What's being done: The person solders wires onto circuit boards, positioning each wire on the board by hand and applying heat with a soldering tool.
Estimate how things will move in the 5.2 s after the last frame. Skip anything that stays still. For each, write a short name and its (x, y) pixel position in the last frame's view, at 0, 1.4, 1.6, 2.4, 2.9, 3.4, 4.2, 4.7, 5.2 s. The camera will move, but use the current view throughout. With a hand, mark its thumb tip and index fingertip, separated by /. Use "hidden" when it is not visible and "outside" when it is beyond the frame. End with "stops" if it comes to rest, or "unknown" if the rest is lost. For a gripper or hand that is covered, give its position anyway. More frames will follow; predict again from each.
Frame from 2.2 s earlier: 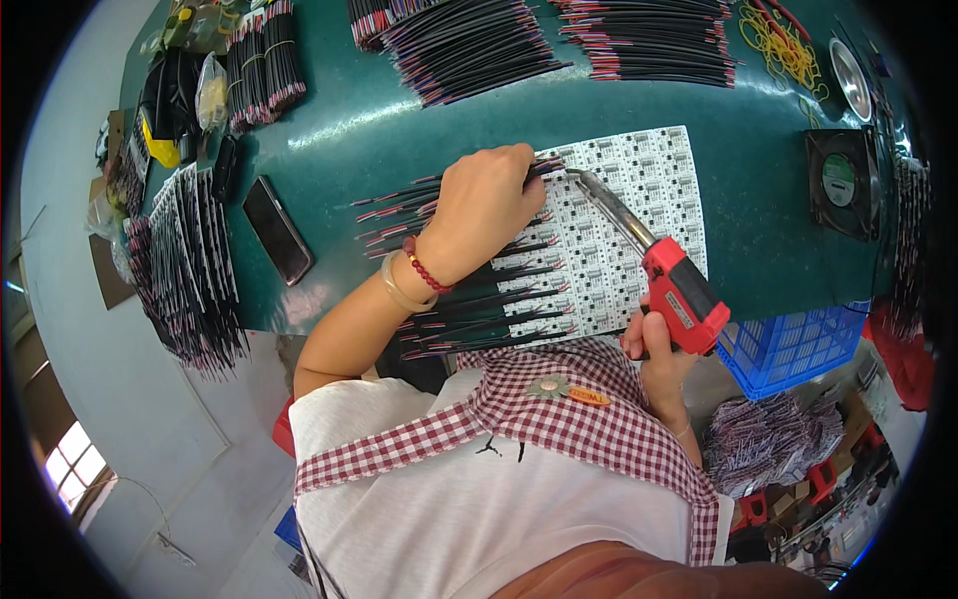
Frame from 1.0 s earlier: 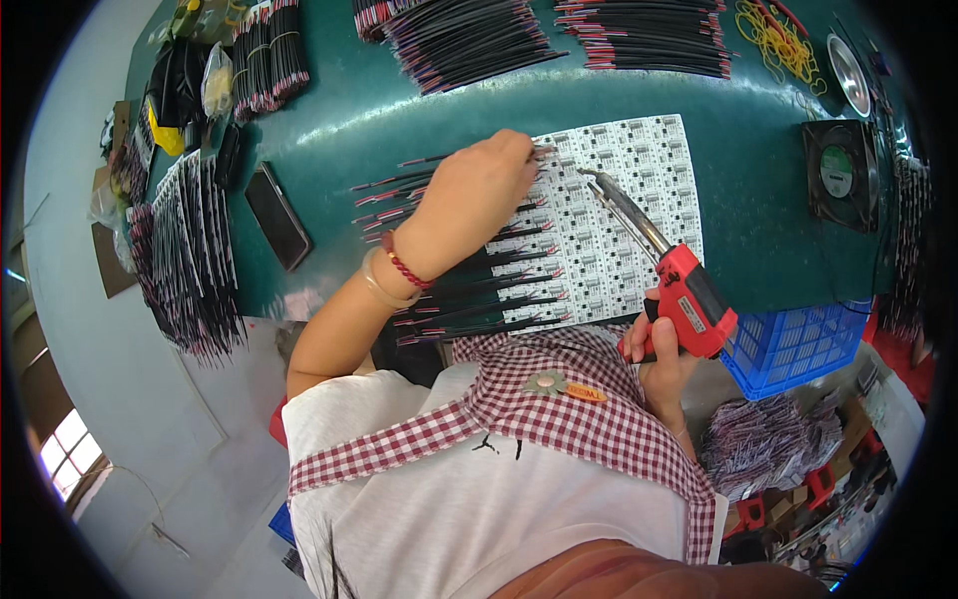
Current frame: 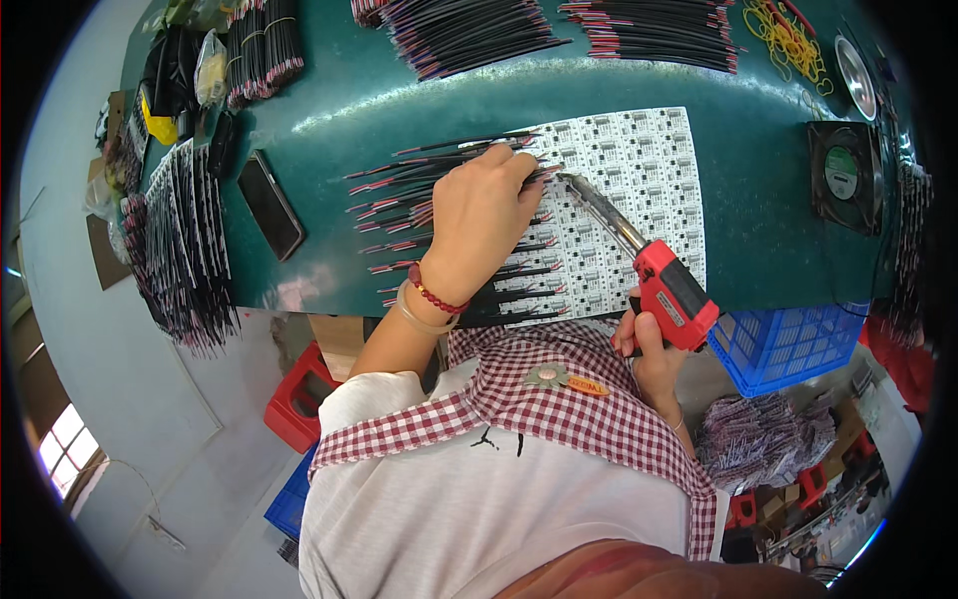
red soldering gun: (662, 279) (657, 288) (679, 300) (669, 304) (655, 305) (660, 307) (661, 308) (670, 317) hidden
bunch of black wires with red tips: (534, 174) (547, 171) (550, 176) (535, 193) (543, 193) (546, 194) (551, 199) (557, 202) (524, 173)
left hand: (534, 181)/(526, 173) (535, 180)/(530, 168) (536, 183)/(532, 170) (535, 205)/(526, 194) (540, 203)/(529, 197) (539, 204)/(529, 197) (540, 208)/(536, 197) (546, 210)/(538, 206) (527, 176)/(515, 177)
right hand: (641, 313)/(635, 295) (630, 322)/(626, 299) (654, 333)/(648, 302) (650, 337)/(640, 310) (634, 335)/(629, 319) (638, 340)/(634, 311) (641, 341)/(634, 315) (644, 348)/(638, 319) unknown

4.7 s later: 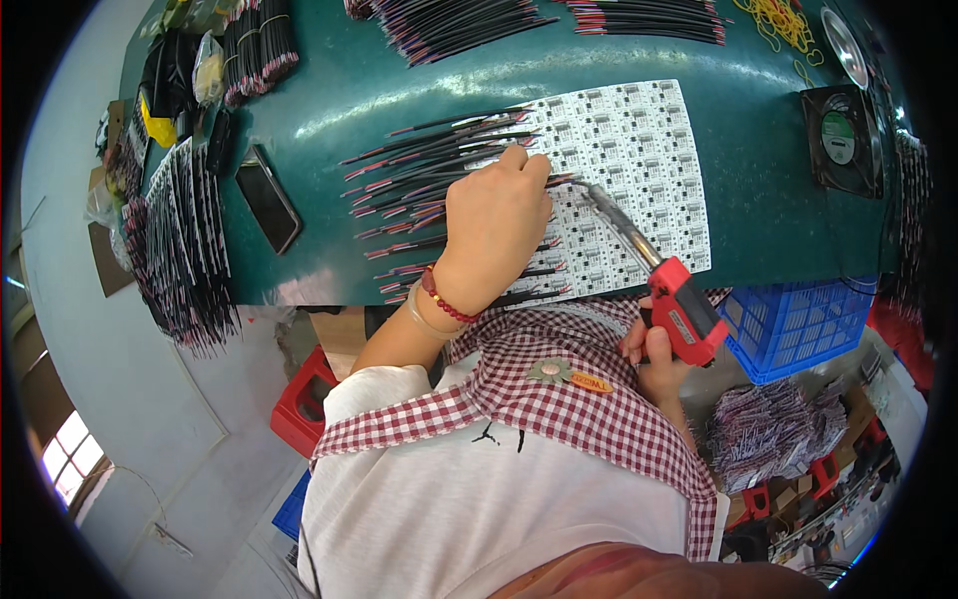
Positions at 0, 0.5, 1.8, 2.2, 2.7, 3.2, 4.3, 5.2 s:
red soldering gun: (675, 295) hidden (695, 302) (664, 295) (667, 300) (666, 297) (706, 313) (662, 308)
bunch of black wires with red tips: (552, 181) (516, 150) (521, 181) (539, 197) (547, 192) (550, 194) (524, 183) (543, 217)
left hand: (542, 189)/(533, 185) (519, 153)/(507, 154) (523, 180)/(523, 168) (538, 204)/(531, 198) (535, 200)/(527, 200) (536, 202)/(531, 195) (528, 190)/(522, 180) (541, 218)/(535, 218)

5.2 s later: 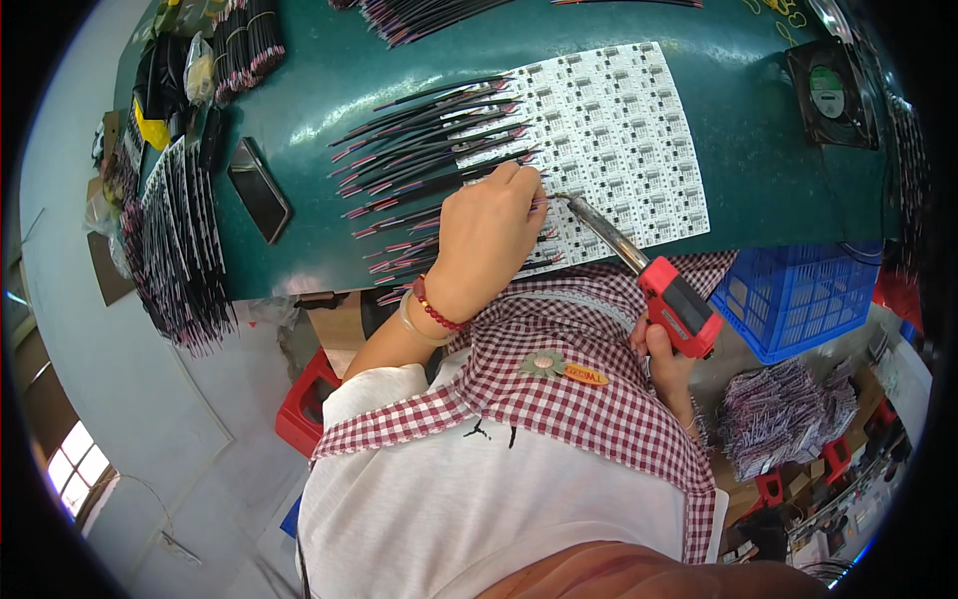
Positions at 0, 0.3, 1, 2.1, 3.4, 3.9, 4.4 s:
red soldering gun: (665, 292) (681, 294) (666, 296) (700, 241) (683, 289) (663, 292) (680, 295)
white circuit board panel: (587, 156) (587, 156) (587, 156) (571, 121) (559, 116) stops
bunch of black wires with red tips: (537, 201) (538, 200) (545, 203) (510, 161) (542, 188) stops
left hand: (535, 202)/(529, 202) (535, 199)/(529, 199) (539, 204)/(533, 199) (506, 165)/(506, 156) (533, 193)/(527, 195) stops
right hand: (644, 329)/(640, 304) (659, 327)/(648, 328) (645, 327)/(641, 331) (688, 279)/(669, 247) (662, 324)/(652, 326) (642, 329)/(638, 307) (663, 328)/(649, 330)

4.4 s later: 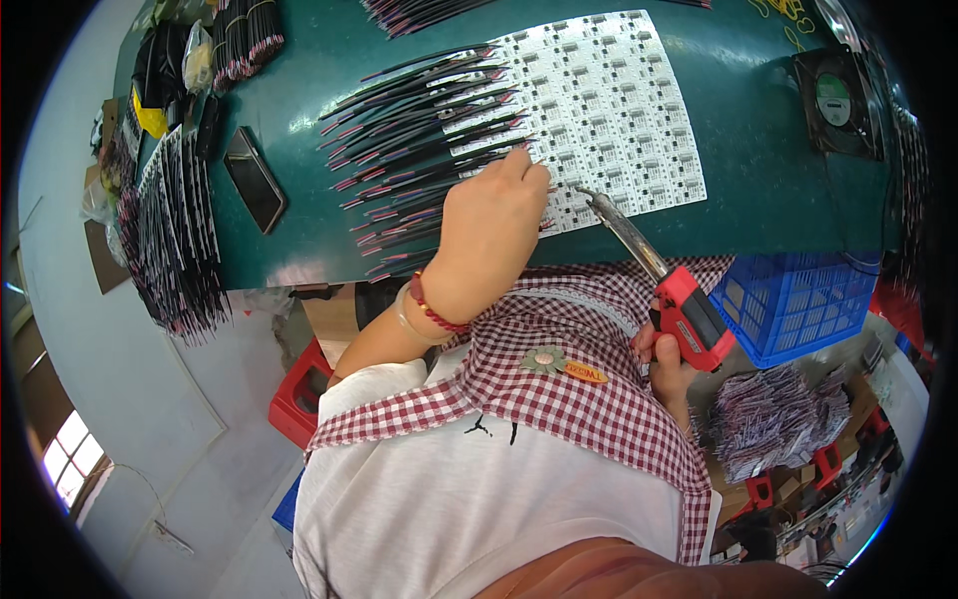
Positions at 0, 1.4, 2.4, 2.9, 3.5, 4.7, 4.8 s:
red soldering gun: (681, 302) (663, 307) (678, 305) (663, 310) (662, 313) (797, 296) (802, 302)
left hand: (539, 197)/(531, 192) (536, 210)/(532, 210) (535, 209)/(529, 211) (539, 211)/(533, 211) (543, 210)/(535, 215) outside outside
right hand: (663, 335)/(648, 336) (643, 337)/(637, 341) (659, 336)/(644, 342) (642, 343)/(635, 349) (644, 342)/(636, 346) (783, 322)/(767, 279) (787, 328)/(772, 287)

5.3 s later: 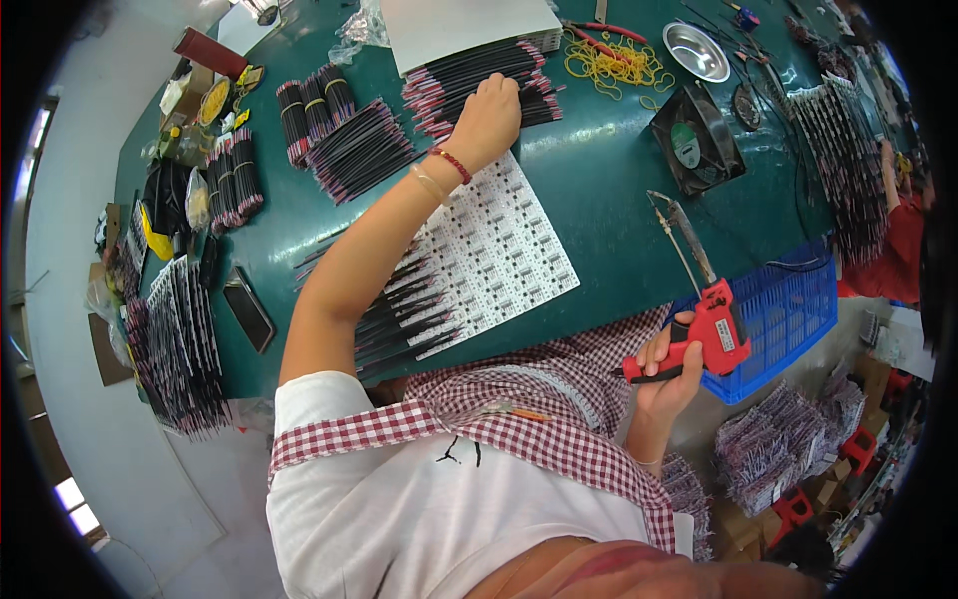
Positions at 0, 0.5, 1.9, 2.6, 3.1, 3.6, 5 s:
red soldering gun: (716, 316) (703, 307) (549, 234) (554, 240) (560, 245) (567, 255) (564, 261)
bunch of black wires with red tips: (522, 93) (456, 96) (418, 211) (418, 209) (420, 206) (421, 205) (425, 232)
left hand: (511, 105)/(510, 98) (465, 102)/(451, 97) (423, 222)/(412, 212) (425, 218)/(412, 214) (425, 220)/(423, 213) (425, 220)/(427, 212) (436, 233)/(418, 238)
right hand: (704, 342)/(683, 314) (692, 332)/(670, 304) (539, 275)/(538, 268) (548, 278)/(547, 277) (553, 284)/(549, 272) (552, 298)/(549, 289) (556, 297)/(552, 291)

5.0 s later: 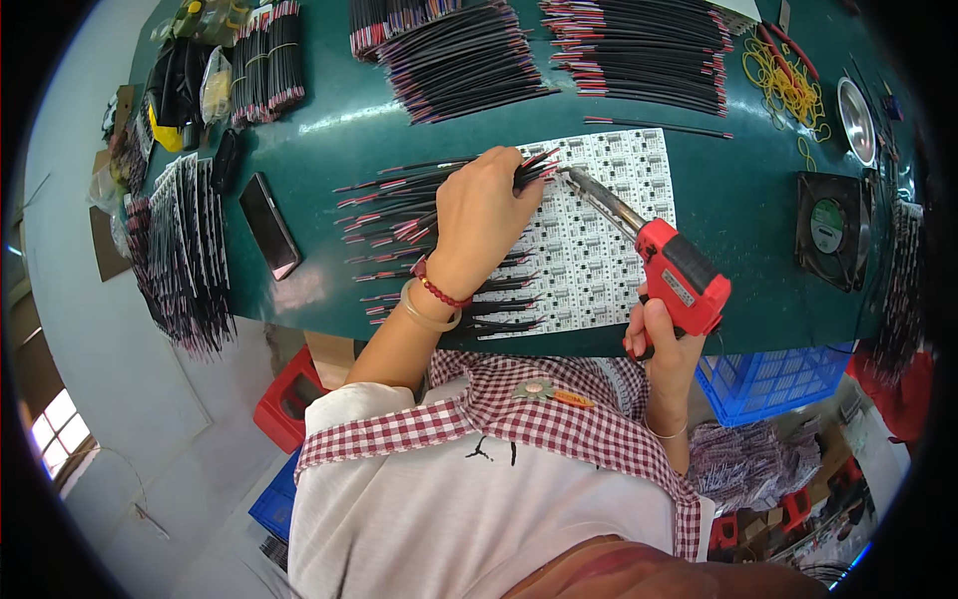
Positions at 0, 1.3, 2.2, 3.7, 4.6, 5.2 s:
red soldering gun: (668, 262) (669, 272) (672, 276) (669, 275) (675, 281) (678, 285)
right hand: (651, 298)/(644, 286) (643, 311)/(644, 315) (649, 314)/(648, 296) (648, 312)/(646, 293) (649, 317)/(649, 299) (652, 321)/(651, 296)

